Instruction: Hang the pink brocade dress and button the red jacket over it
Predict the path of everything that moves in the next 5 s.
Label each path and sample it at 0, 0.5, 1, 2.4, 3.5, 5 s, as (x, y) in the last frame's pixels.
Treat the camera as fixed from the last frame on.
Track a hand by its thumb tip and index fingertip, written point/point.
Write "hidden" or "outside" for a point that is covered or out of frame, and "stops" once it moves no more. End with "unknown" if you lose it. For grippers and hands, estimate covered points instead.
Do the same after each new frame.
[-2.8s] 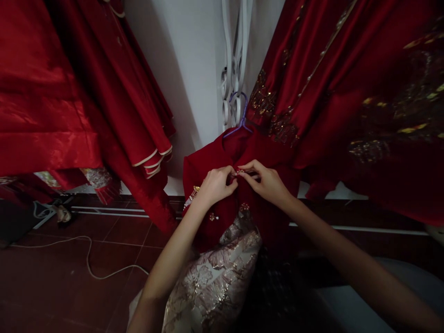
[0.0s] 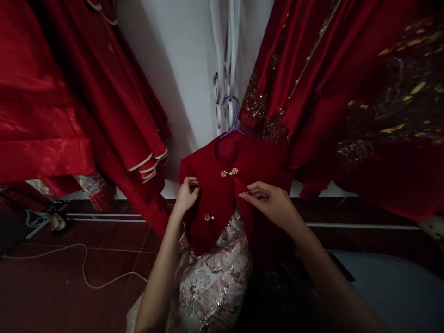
left hand: (198, 188)/(198, 181) (202, 192)/(200, 190) (197, 191)/(195, 188) (203, 197)/(202, 190) (210, 228)/(213, 218) (214, 229)/(212, 221)
right hand: (243, 195)/(246, 194) (244, 197)/(247, 196) (247, 195)/(246, 191) (212, 194)/(217, 190) (224, 232)/(226, 227) (217, 223)/(216, 220)

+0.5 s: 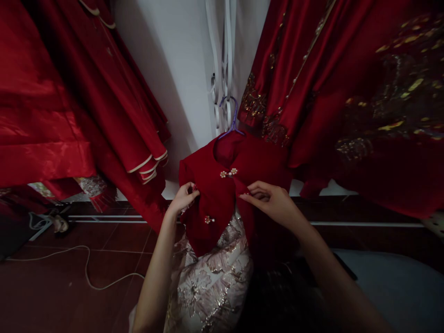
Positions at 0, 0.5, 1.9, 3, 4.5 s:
left hand: (202, 192)/(200, 191) (197, 191)/(195, 189) (203, 197)/(201, 190) (210, 229)/(213, 219) (214, 230)/(212, 222)
right hand: (243, 197)/(246, 196) (246, 195)/(245, 191) (212, 194)/(217, 190) (224, 232)/(226, 227) (217, 223)/(216, 221)

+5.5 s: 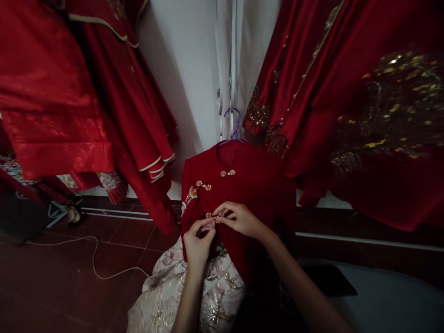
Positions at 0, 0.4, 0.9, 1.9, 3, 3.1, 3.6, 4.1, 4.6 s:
left hand: (215, 226)/(214, 220) (214, 229)/(214, 222) (217, 239)/(218, 230) (215, 224)/(216, 218) (213, 225)/(214, 219) (214, 224)/(214, 218) (215, 223)/(216, 218) (215, 221)/(209, 216) (216, 225)/(216, 216)
right hand: (219, 220)/(215, 216) (218, 223)/(215, 219) (222, 230)/(219, 225) (220, 219)/(218, 216) (219, 220)/(217, 217) (219, 220)/(217, 217) (221, 218)/(219, 215) (223, 216)/(220, 210) (230, 215)/(227, 214)

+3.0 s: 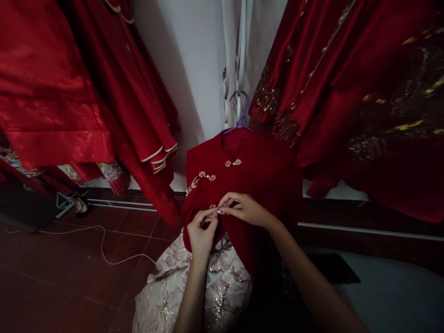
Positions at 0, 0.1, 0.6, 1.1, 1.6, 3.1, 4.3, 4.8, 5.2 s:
red jacket with flower buttons: (241, 187) (242, 187) (245, 186) (245, 185) (245, 185) (245, 187) (247, 185) (250, 184) (251, 186)
left hand: (218, 216)/(218, 209) (218, 215)/(219, 209) (220, 214)/(220, 208) (219, 212)/(213, 207) (220, 215)/(221, 206) (224, 217)/(222, 211) (212, 178)/(215, 181) (218, 176)/(216, 185) (242, 168)/(238, 163)
right hand: (223, 211)/(221, 208) (224, 211)/(221, 207) (225, 209)/(223, 206) (227, 207)/(225, 201) (235, 205)/(232, 205) (230, 217)/(231, 211) (232, 214)/(235, 207) (233, 216)/(235, 208) (259, 229)/(256, 218)

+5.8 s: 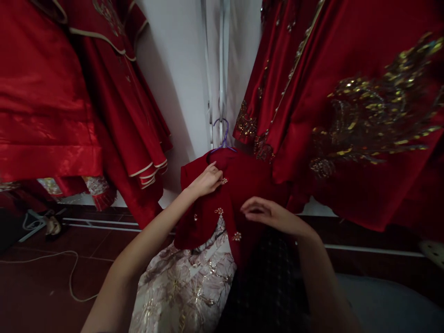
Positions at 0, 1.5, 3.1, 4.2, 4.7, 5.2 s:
pink brocade dress: (191, 279) (191, 279) (205, 256) (197, 257) (209, 254) (205, 256)
red jacket with flower buttons: (232, 199) (234, 176) hidden (178, 222) stops
left hand: (224, 183)/(221, 183) (205, 174)/(204, 167) unknown
right hand: (248, 216)/(242, 209) (228, 176)/(248, 168) (273, 170)/(269, 169) (273, 195)/(271, 192) (281, 184)/(278, 181) (293, 178)/(291, 177)

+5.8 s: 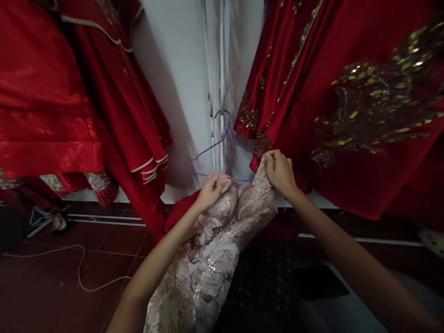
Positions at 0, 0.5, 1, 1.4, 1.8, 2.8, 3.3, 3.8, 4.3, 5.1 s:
red jacket with flower buttons: (180, 215) (180, 215) (180, 215) (180, 215) (180, 215) (175, 216) (174, 205) (204, 179) (199, 176) (217, 171)
left hand: (223, 182)/(225, 182) (186, 178)/(187, 180) (183, 179)/(184, 177) (190, 164)/(190, 163) (187, 180)/(189, 180) (185, 197)/(187, 197) (178, 181)/(177, 179) (229, 138)/(225, 139) (206, 150)/(207, 156) (210, 155)/(209, 160)
right hand: (266, 156)/(263, 157) (267, 154)/(266, 154) (267, 154)/(266, 154) (265, 154)/(265, 156) (266, 154)/(267, 156) (265, 155)/(266, 156) (266, 155)/(266, 156) (265, 157)/(266, 159) (251, 156)/(262, 165) (258, 152)/(258, 148)

